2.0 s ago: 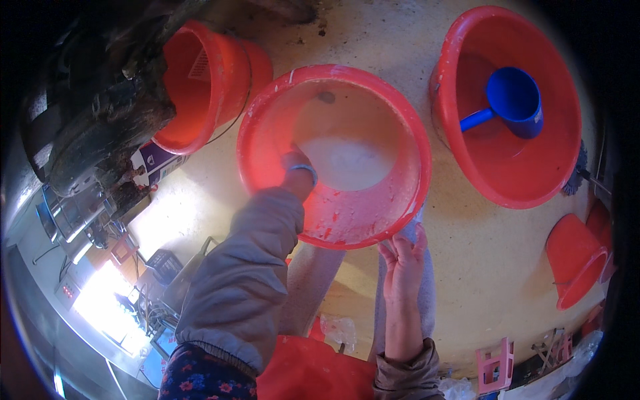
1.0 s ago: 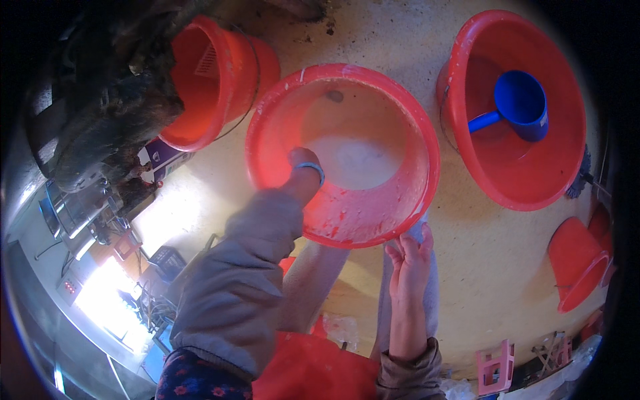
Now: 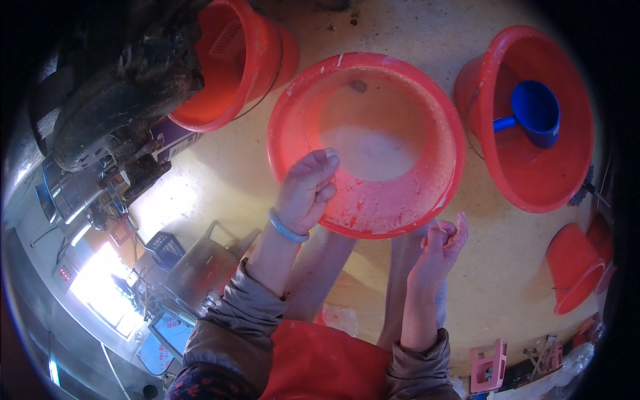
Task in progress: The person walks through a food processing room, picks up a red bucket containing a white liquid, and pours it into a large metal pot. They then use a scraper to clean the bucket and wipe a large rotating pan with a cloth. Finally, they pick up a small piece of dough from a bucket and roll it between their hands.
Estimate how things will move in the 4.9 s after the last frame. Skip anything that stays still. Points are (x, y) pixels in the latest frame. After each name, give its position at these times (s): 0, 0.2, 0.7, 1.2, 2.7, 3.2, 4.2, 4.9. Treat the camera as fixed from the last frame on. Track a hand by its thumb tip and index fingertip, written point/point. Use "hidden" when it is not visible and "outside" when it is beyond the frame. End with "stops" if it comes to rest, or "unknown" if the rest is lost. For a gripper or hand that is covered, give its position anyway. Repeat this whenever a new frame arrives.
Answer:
left hand: (332, 160)/(332, 159) (332, 159)/(337, 157) (335, 158)/(349, 153) (353, 163)/(356, 158) (387, 105)/(387, 95) (379, 125)/(376, 118) (369, 136)/(375, 129) (369, 152)/(383, 145)
right hand: (435, 225)/(459, 213) (428, 224)/(453, 209) (418, 218)/(444, 201) (418, 217)/(443, 199) (425, 221)/(445, 202) (420, 218)/(440, 200) (417, 216)/(436, 198) (415, 212)/(431, 197)

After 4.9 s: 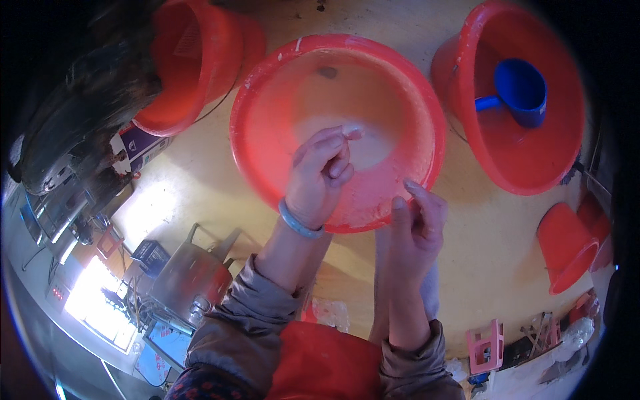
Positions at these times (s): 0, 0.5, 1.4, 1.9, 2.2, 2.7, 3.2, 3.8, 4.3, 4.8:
left hand: (335, 141)/(352, 132) (360, 205)/(373, 160) (346, 167)/(343, 145) (363, 197)/(355, 149) (367, 195)/(360, 153) (353, 173)/(349, 151) (332, 149)/(327, 142) (380, 128)/(384, 113) (409, 126)/(413, 105) (398, 150)/(402, 134)
right hand: (393, 203)/(409, 185) (379, 212)/(382, 188) (405, 217)/(395, 184) (374, 226)/(369, 187) (371, 225)/(367, 192) (390, 221)/(383, 189) (455, 202)/(447, 174) (468, 205)/(462, 186) (464, 205)/(456, 185) (452, 202)/(448, 180)

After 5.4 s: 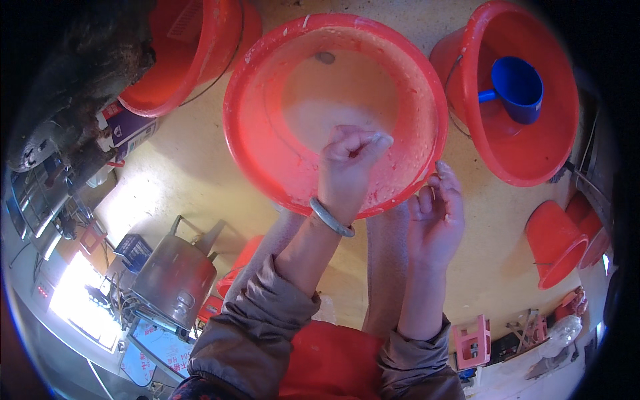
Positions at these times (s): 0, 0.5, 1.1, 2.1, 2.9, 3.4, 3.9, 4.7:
small grey lump of dough: (325, 57) (325, 57) (325, 57) hidden (330, 88) (274, 103) hidden hidden
left hand: (385, 144)/(385, 140) (401, 183)/(380, 124) (404, 179)/(369, 117) (320, 52)/(318, 50) (314, 95)/(324, 88) (230, 112)/(278, 96) unknown
right hand: (445, 185)/(439, 163) (426, 190)/(408, 164) (424, 197)/(404, 167) (465, 192)/(454, 154) (464, 185)/(454, 150) (426, 239)/(418, 200) (505, 230)/(494, 178) (564, 147)/(540, 125)

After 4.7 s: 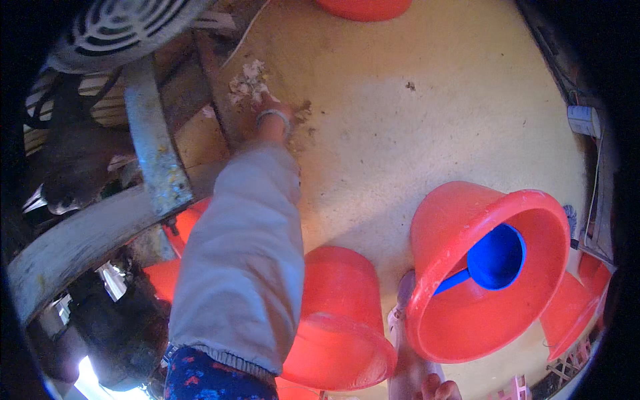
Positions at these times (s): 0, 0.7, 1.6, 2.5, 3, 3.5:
crumpled white tissue: (260, 93) (332, 158) (333, 276) (364, 265) (372, 254) (348, 230)
left hand: (281, 108)/(266, 94) (326, 151)/(325, 146) (314, 284)/(314, 270) (311, 318)/(338, 281) (341, 347)/(351, 320) (279, 355)/(282, 341)
right hand: outside/(429, 397) (413, 368)/(405, 333) (344, 332)/(341, 292) (373, 302)/(363, 293) (371, 296)/(366, 283) (333, 268)/(336, 263)

